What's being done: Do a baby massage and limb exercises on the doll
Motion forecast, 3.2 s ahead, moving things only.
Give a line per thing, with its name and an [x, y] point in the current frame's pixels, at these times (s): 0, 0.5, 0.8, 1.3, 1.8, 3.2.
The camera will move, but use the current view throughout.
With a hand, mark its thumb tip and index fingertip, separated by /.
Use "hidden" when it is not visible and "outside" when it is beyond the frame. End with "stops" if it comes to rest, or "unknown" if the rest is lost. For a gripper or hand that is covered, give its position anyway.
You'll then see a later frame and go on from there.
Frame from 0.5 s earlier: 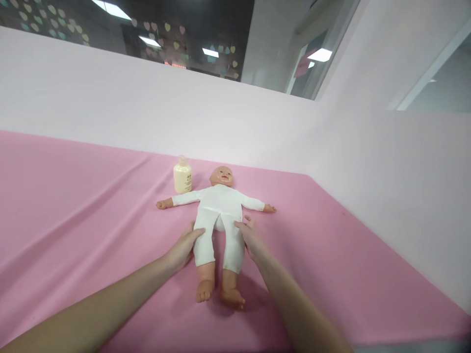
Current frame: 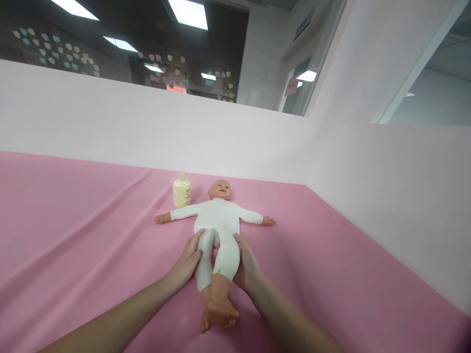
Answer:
left hand: [201, 250]/[204, 228] [217, 268]/[225, 265] [215, 270]/[215, 280] [207, 265]/[205, 278] [208, 266]/[204, 279] [210, 278]/[208, 288]
right hand: [233, 230]/[221, 238] [232, 249]/[212, 257] [240, 248]/[222, 256] [221, 253]/[219, 253] [229, 233]/[219, 254] [229, 239]/[213, 255]

